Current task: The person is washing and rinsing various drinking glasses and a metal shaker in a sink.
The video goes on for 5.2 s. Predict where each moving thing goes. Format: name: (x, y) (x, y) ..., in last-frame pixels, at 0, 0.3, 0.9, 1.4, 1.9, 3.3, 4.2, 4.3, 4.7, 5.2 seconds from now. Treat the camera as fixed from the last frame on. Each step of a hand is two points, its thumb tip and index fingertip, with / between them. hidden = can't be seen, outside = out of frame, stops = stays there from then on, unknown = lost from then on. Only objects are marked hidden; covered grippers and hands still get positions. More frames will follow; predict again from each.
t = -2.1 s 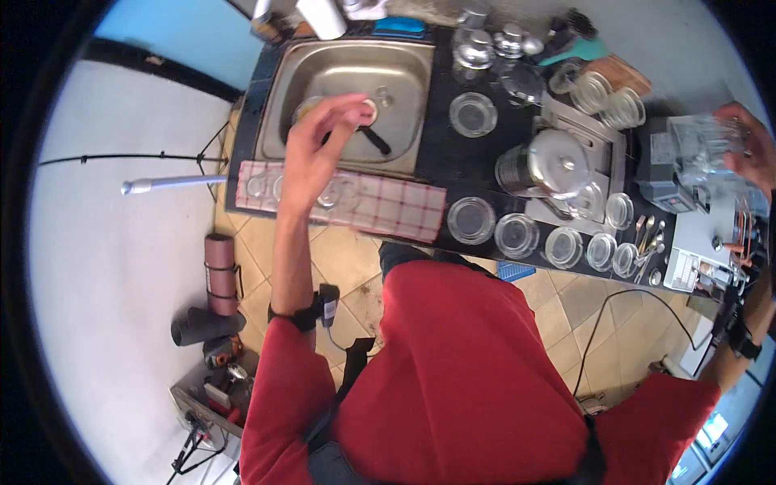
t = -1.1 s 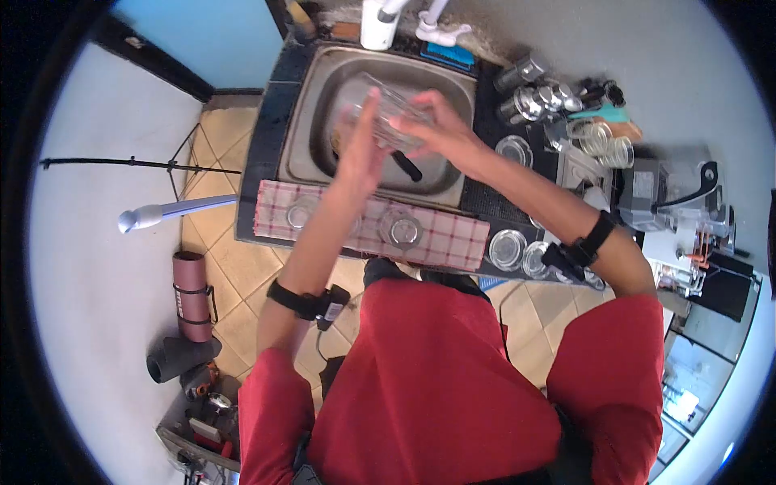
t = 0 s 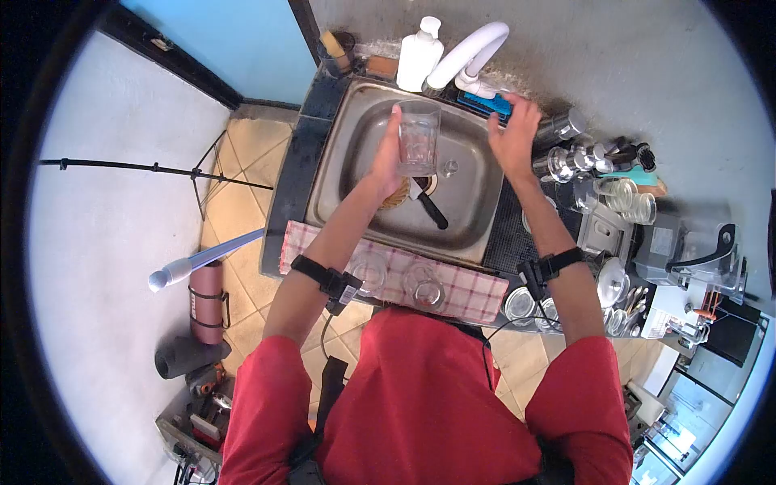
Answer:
tall clear faceted drinking glass: (418, 137) (421, 131) (425, 130) (416, 125) (435, 122) (395, 127) (413, 134) (411, 129) (426, 129) (422, 116)
left hand: (395, 105)/(426, 124) (395, 99)/(428, 120) (404, 100)/(430, 115) (393, 117)/(393, 111) (420, 122)/(406, 96) (365, 125)/(378, 123) (368, 146)/(380, 142) (371, 147)/(383, 144) (376, 148)/(387, 145) (380, 145)/(371, 129)
right hand: (497, 113)/(508, 91) (493, 107)/(504, 79) (445, 104)/(453, 89) (447, 106)/(432, 109) (470, 110)/(445, 114) (398, 139)/(421, 97) (406, 160)/(411, 107) (406, 156)/(414, 102) (424, 153)/(426, 101) (413, 139)/(437, 85)

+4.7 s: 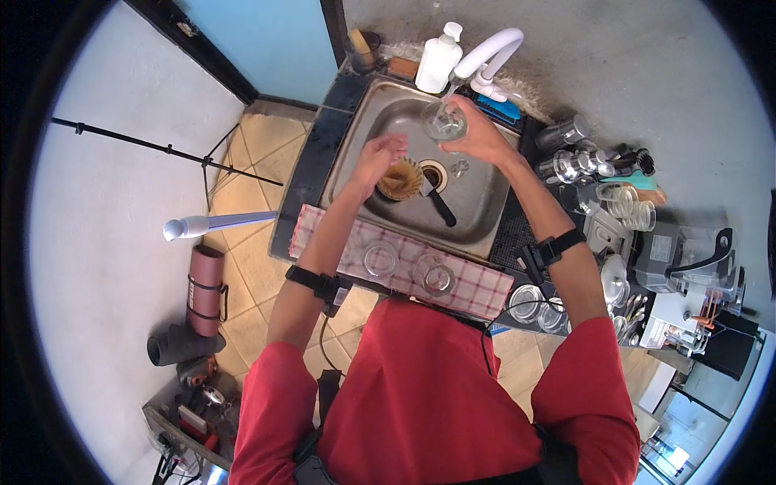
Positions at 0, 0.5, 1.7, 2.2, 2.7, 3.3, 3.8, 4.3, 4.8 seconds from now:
tall clear faceted drinking glass: (445, 121) (443, 109) (453, 154) (430, 114) (429, 111) (430, 125) (432, 120) (460, 120) (416, 128)
left hand: (397, 137)/(407, 136) (402, 133)/(393, 120) (385, 136)/(396, 131) (381, 138)/(391, 130) (374, 137)/(380, 127) (389, 140)/(394, 134) (397, 129)/(399, 107) (439, 126)/(433, 97) (406, 134)/(394, 118)
right hand: (443, 143)/(446, 96) (434, 129)/(458, 81) (439, 153)/(450, 116) (426, 136)/(439, 89) (424, 129)/(440, 85) (425, 121)/(448, 100) (459, 103)/(439, 115) (489, 114)/(467, 122) (493, 109)/(498, 105)

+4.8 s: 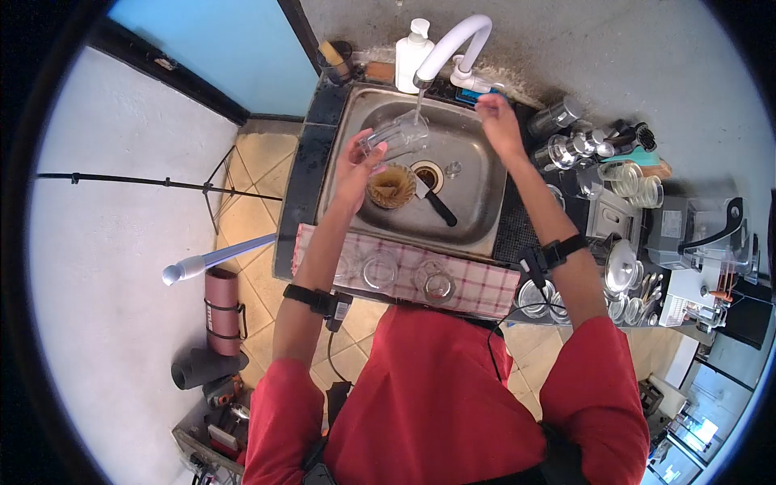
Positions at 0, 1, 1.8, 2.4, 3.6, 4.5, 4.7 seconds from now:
tall clear faceted drinking glass: (395, 136) (450, 159) (498, 189) (502, 257) (479, 290) stops
left hand: (385, 144)/(372, 128) (464, 174)/(466, 130) (506, 218)/(502, 165) (496, 251)/(499, 205) (462, 298)/(480, 276) (494, 306)/(511, 295) (501, 306)/(513, 284)
right hand: (475, 102)/(480, 97) (449, 185)/(462, 140) (489, 212)/(520, 167) (495, 277)/(521, 237) (486, 308)/(497, 271) (623, 267)/(630, 237) (598, 256)/(599, 225)

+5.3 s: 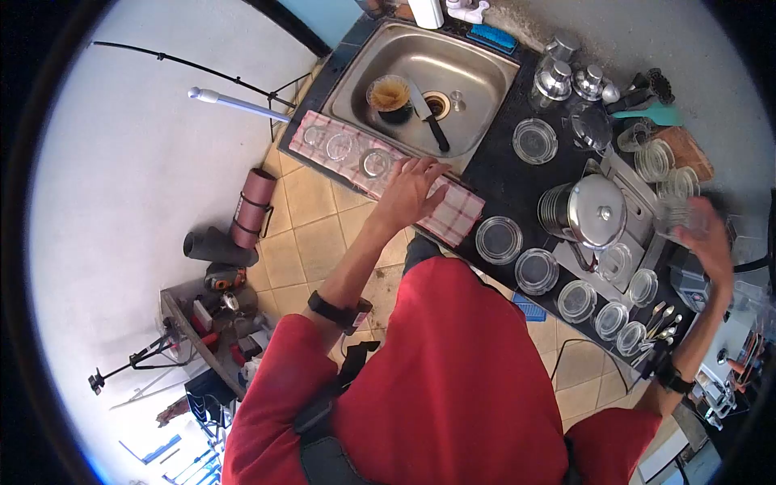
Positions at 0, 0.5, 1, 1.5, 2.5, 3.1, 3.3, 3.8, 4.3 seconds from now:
clear textured drinking glass: (679, 218) (470, 34) (371, 40) (377, 27) (407, 35) (402, 42) (396, 42) (390, 27) (395, 22)
white plastic faucet handle: (479, 12) (479, 12) (479, 12) (475, 5) (470, 8) outside stops
left hand: (442, 187)/(447, 164) (401, 27)/(458, 33) (355, 22)/(382, 29) (359, 5)/(394, 19) (381, 16)/(410, 30) (386, 17)/(402, 33) (391, 24)/(401, 40) (387, 16)/(388, 11) (397, 15)/(389, 1)
right hand: (681, 231)/(692, 199) (430, 20)/(464, 16) (428, 24)/(450, 18) (470, 16)/outside (466, 22)/(473, 1) (415, 37)/(396, 4) (406, 46)/(388, 14) (378, 43)/(400, 17) (390, 46)/(407, 20)

